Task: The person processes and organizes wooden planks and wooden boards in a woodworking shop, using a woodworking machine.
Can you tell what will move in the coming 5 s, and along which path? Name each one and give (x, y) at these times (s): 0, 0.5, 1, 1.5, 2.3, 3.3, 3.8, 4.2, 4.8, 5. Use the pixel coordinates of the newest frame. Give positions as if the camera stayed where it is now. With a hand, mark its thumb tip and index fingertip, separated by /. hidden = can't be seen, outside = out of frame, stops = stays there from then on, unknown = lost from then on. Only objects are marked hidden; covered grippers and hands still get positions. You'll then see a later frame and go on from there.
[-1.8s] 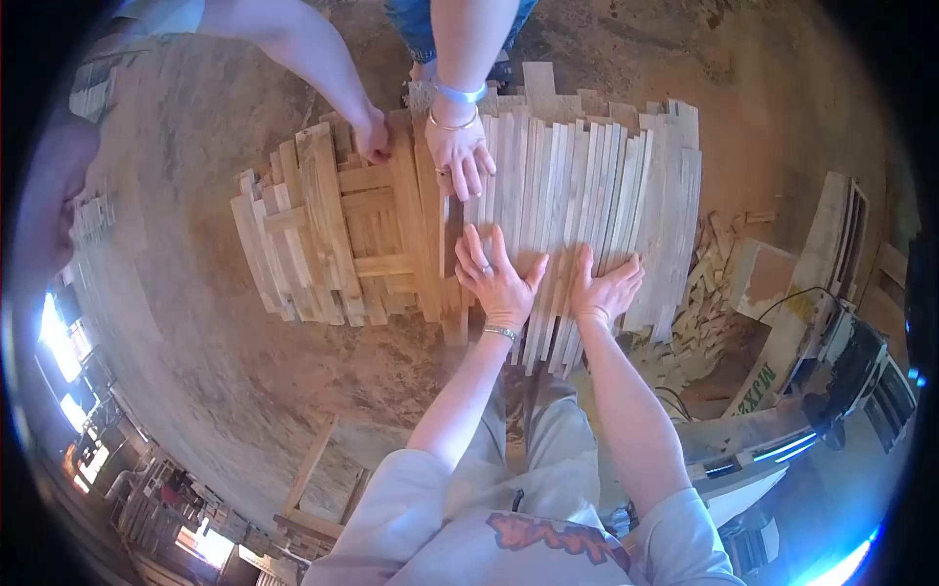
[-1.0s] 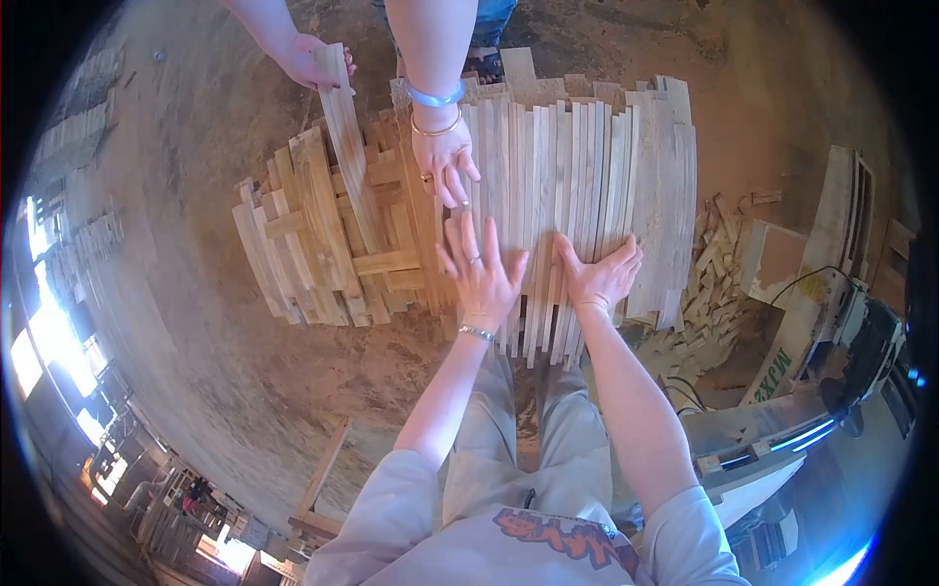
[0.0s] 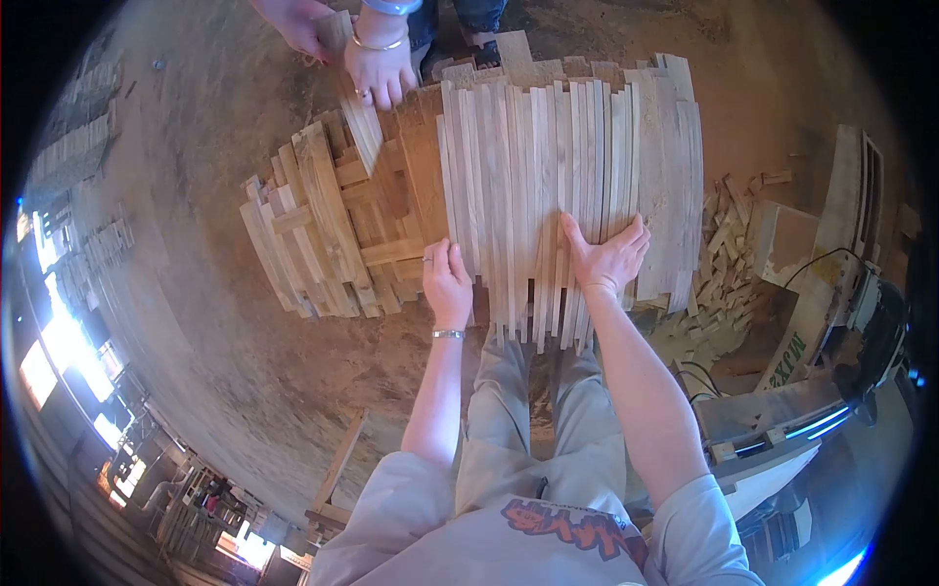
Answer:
bundle of long wooden strips: (489, 202) (492, 200) (490, 203) (491, 197) (499, 203) (783, 463) (757, 538) (742, 532) (737, 501) (738, 513)
left hand: (452, 245)/(447, 240) (530, 212)/(467, 191) (523, 224)/(443, 186) (527, 219)/(436, 176) (522, 227)/(437, 188) (710, 492)/(789, 401) (751, 493)/(763, 505) (747, 509)/(773, 505) (768, 473)/(765, 448) (756, 488)/(756, 458)

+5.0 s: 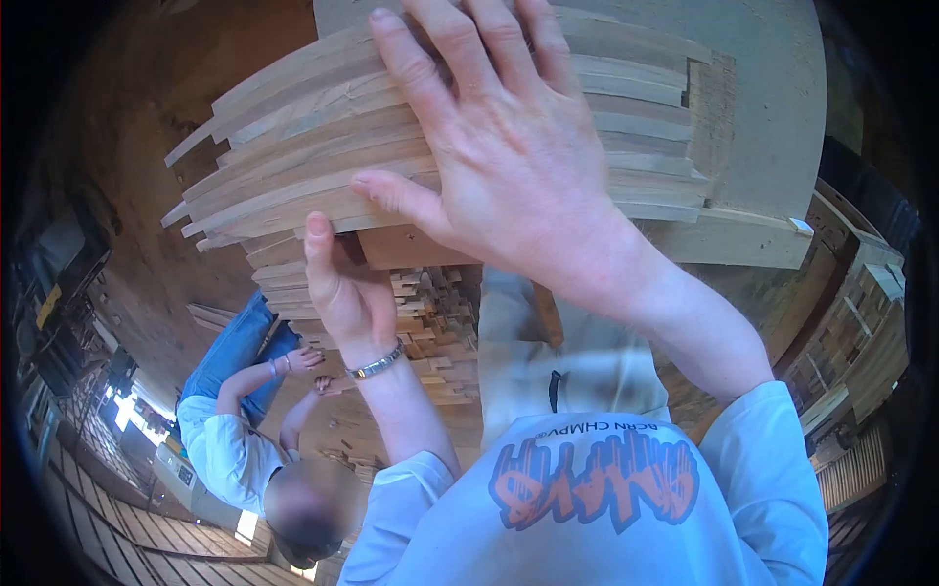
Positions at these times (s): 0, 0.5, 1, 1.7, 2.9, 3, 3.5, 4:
left hand: (305, 224)/(321, 184) (215, 228)/(223, 200) (213, 226)/(205, 214) (235, 211)/(209, 205) (256, 149)/(250, 146) (268, 146)/(258, 145) (264, 134)/(253, 138) (241, 137)/(228, 142)
right hand: (404, 151)/(392, 41) (430, 143)/(418, 31) (444, 208)/(469, 40) (470, 214)/(519, 47) (474, 220)/(518, 53) (477, 222)/(520, 56) unknown

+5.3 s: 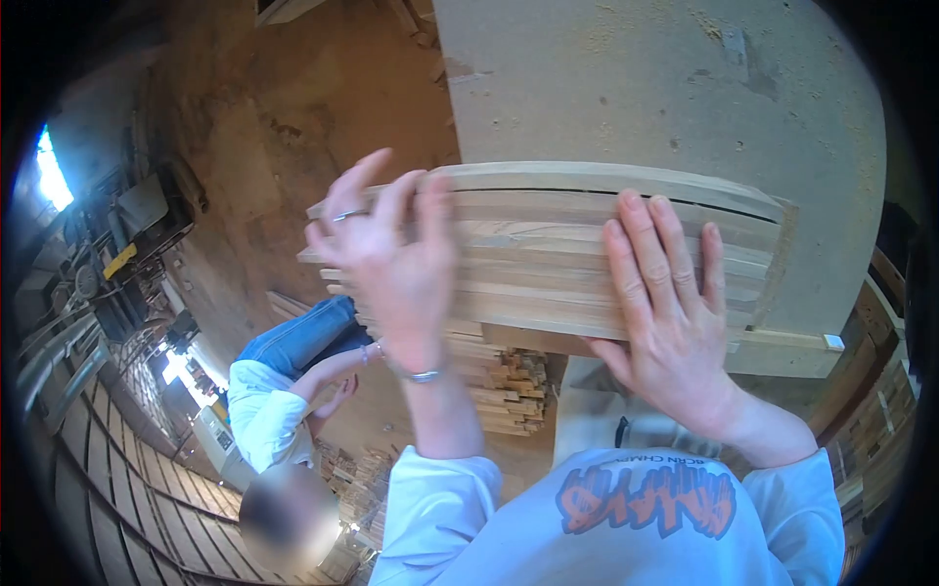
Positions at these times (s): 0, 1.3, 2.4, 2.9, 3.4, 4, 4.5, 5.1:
bundle of long wooden strips: (550, 246) (512, 259) (548, 235) (535, 235) (510, 270) (511, 293) (529, 277) (534, 149)
pale sliding saw table: (660, 146) (660, 146) (660, 146) (660, 146) (660, 146) (660, 146) (715, 165) (713, 54)
left hand: (447, 177)/(417, 175) (353, 335)/(334, 325) (606, 408)/(602, 391) (607, 413)/(604, 399) (506, 394)/(502, 385) (420, 302)/(390, 237) (438, 297)/(395, 214) (375, 189)/(344, 108)
right hand: (597, 351)/(605, 226) (619, 328)/(630, 211) (640, 331)/(624, 249) (637, 341)/(630, 247) (634, 363)/(647, 276) (634, 373)/(653, 271) (634, 372)/(661, 251) unknown

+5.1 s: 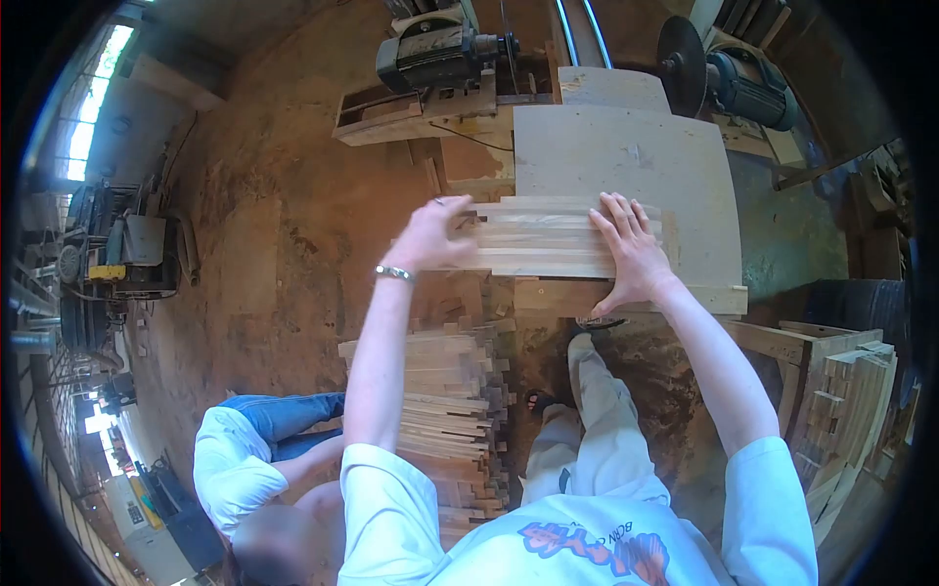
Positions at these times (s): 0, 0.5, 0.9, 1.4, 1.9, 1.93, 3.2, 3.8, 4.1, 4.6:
bundle of long wooden strips: (546, 237) (543, 187) (534, 97) (529, 51) (525, 41) (525, 41) (536, 58) (546, 29) (547, 23) (550, 15)
bunch of short wooden offcuts: hidden hidden hidden hidden (421, 14) (416, 17) (441, 96) (459, 50) (459, 42) (464, 190)
pale sliding saw table: (624, 198) (620, 154) (603, 85) (593, 46) (590, 41) (591, 41) (596, 53) (589, 28) (587, 24) (585, 20)
left hand: (466, 244)/(464, 200) (454, 166)/(456, 162) (457, 86)/(459, 83) (459, 45)/(459, 41) (404, 26)/(406, 19) (398, 31)/(401, 23) (459, 86)/(463, 61) (459, 50)/(465, 30) (459, 43)/(465, 24) (461, 196)/(443, 179)

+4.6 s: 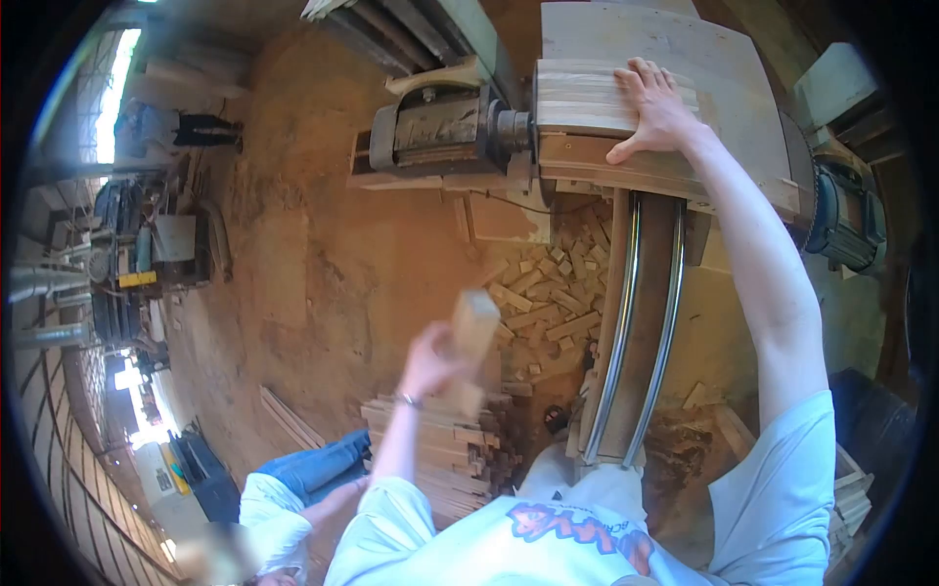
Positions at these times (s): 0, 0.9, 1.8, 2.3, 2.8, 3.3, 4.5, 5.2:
bundle of long wooden strips: (609, 100) (562, 418) outside outside outside hidden hidden hidden
bunch of short wooden offcuts: (471, 349) (460, 532) (501, 581) outside outside outside hidden hidden
pale sliding saw table: (660, 100) (640, 377) (628, 412) stops
left hand: (466, 361)/(450, 329) (470, 553)/(457, 531) outside/(495, 579) outside/(551, 580) outside outside unknown
right hand: (618, 157)/(621, 67) (593, 462)/(583, 388) outside outside outside unknown

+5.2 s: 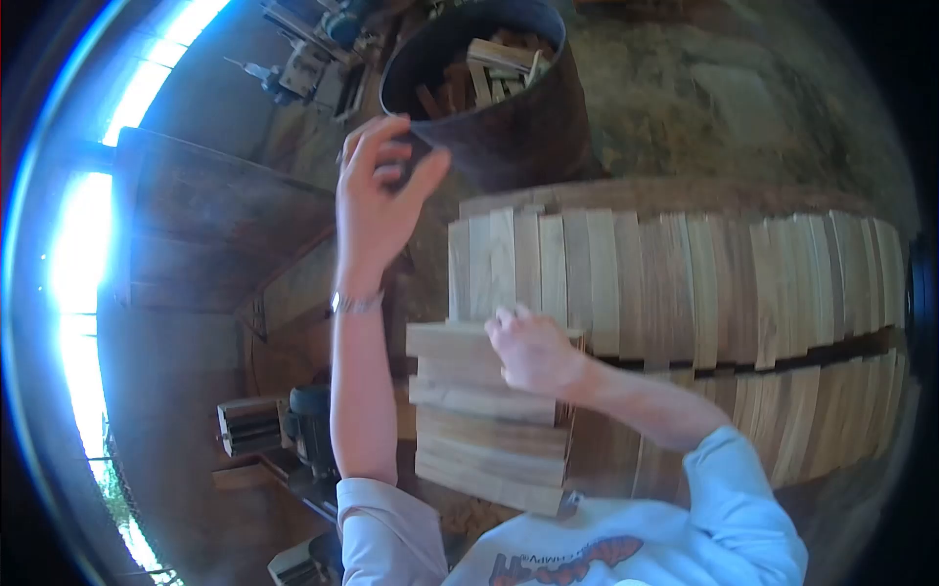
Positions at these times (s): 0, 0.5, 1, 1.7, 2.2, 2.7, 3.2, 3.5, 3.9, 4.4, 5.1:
bundle of long wooden strips: (491, 355) (501, 342) (455, 439) (469, 484) (479, 512) (443, 534) (466, 394) (449, 391) (485, 359) (455, 392) (455, 392)
short flat wooden plank: hidden hidden hidden hidden hidden hidden (487, 332) (474, 343) (504, 314) (481, 288) (442, 408)
left hand: (436, 154)/(407, 127) (382, 539)/(379, 530) outside outside outside outside (436, 531)/(422, 521) (476, 509)/(474, 497) (469, 506)/(466, 481) (468, 453)/(460, 427) (439, 457)/(418, 435)
right hand: (513, 353)/(503, 340) (509, 311)/(512, 279) (457, 396)/(441, 351) (403, 495)/(395, 459) (446, 454)/(439, 415) (449, 491)/(432, 463) (465, 341)/(498, 311) (453, 356)/(490, 329) (503, 316)/(511, 299) (487, 297)/(496, 271) (477, 428)/(475, 394)

